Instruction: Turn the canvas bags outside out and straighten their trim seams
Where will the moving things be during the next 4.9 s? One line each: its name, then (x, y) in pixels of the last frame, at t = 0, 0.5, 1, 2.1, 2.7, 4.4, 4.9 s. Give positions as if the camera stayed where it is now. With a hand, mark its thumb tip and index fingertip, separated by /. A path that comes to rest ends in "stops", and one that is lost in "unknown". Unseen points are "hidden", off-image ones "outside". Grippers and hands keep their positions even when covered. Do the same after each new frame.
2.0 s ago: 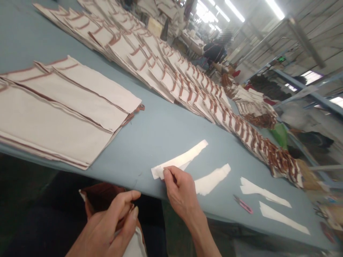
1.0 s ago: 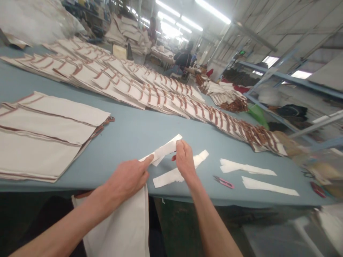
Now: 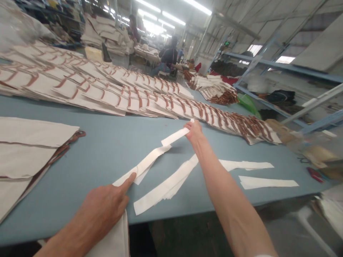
white fabric strip: (177, 136) (184, 137) hidden outside outside (96, 175) (106, 156)
white fabric strip: hidden hidden hidden hidden hidden (62, 202) (89, 180)
right hand: (191, 110)/(189, 113) (184, 111)/(190, 123) unknown

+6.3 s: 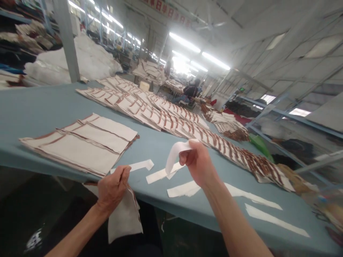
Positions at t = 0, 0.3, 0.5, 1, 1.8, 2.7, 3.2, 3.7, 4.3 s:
cream canvas bag with brown trim: (122, 214) (122, 214) (122, 214) (122, 214) (122, 214) outside outside outside outside
white fabric strip: (175, 150) (155, 169) (137, 204) (131, 238) (122, 232) outside outside outside outside
left hand: (126, 169)/(129, 171) (133, 195)/(131, 207) (150, 250)/(158, 218) (127, 222)/(137, 226) unknown
right hand: (186, 141)/(187, 152) (170, 153)/(172, 162) (154, 188)/(152, 200) unknown

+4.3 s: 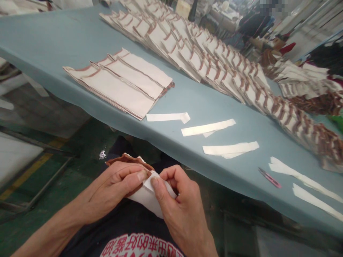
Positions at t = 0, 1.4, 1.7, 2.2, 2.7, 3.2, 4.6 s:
cream canvas bag with brown trim: (145, 189) (143, 184) (145, 178) (146, 192) (142, 190) (147, 189) (151, 198)
white fabric strip: (160, 187) (156, 201) (156, 193) (161, 210) (145, 214) (143, 218) (150, 238)
left hand: (150, 171)/(144, 195) (145, 187)/(153, 196) (147, 180)/(151, 190) (141, 174)/(153, 188) (130, 180)/(138, 191) (134, 185)/(151, 194) unknown
right hand: (154, 176)/(157, 186) (150, 183)/(156, 193) (156, 176)/(158, 187) (166, 178)/(166, 166) (148, 190)/(161, 190) (146, 197)/(156, 193) (169, 198)/(161, 213)

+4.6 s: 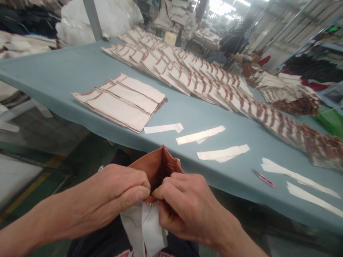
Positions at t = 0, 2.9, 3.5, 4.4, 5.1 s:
cream canvas bag with brown trim: (151, 200) (196, 218) (200, 210) (160, 206) (145, 216)
white fabric strip: (151, 232) hidden hidden (169, 239) (149, 235)
right hand: (166, 197)/(160, 211) (257, 171)/(216, 194) (217, 163)/(205, 186) (167, 180)/(174, 183) (158, 193)/(162, 200)

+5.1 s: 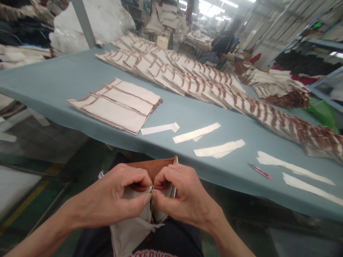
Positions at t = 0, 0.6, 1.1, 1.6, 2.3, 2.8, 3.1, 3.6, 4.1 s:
cream canvas bag with brown trim: (144, 211) (145, 208) (149, 200) (149, 202) (147, 205) (145, 205) (145, 206) (145, 205) (147, 200)
left hand: (141, 192)/(138, 204) (145, 188)/(145, 201) (143, 183)/(146, 192) (146, 182)/(144, 194) (148, 189)/(142, 198) (145, 189)/(139, 202) (145, 188)/(137, 201) (147, 189)/(139, 200) (147, 202)/(138, 214)
right hand: (155, 189)/(159, 195) (157, 188)/(159, 194) (158, 186)/(161, 190) (154, 185)/(161, 186) (146, 196)/(160, 197) (154, 187)/(152, 194) (153, 185)/(153, 196) (156, 185)/(153, 196) (166, 179)/(161, 186)

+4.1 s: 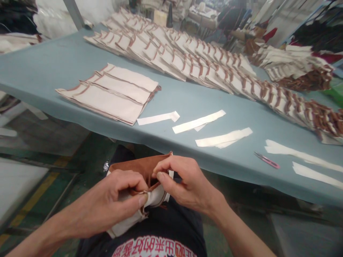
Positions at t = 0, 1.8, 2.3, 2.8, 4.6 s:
cream canvas bag with brown trim: (140, 194) (143, 189) (153, 193) (154, 186) (127, 201)
right hand: (161, 172)/(156, 180) (148, 187)/(157, 189) (152, 183)/(160, 183) (161, 187)/(163, 193) (134, 206)/(165, 189)

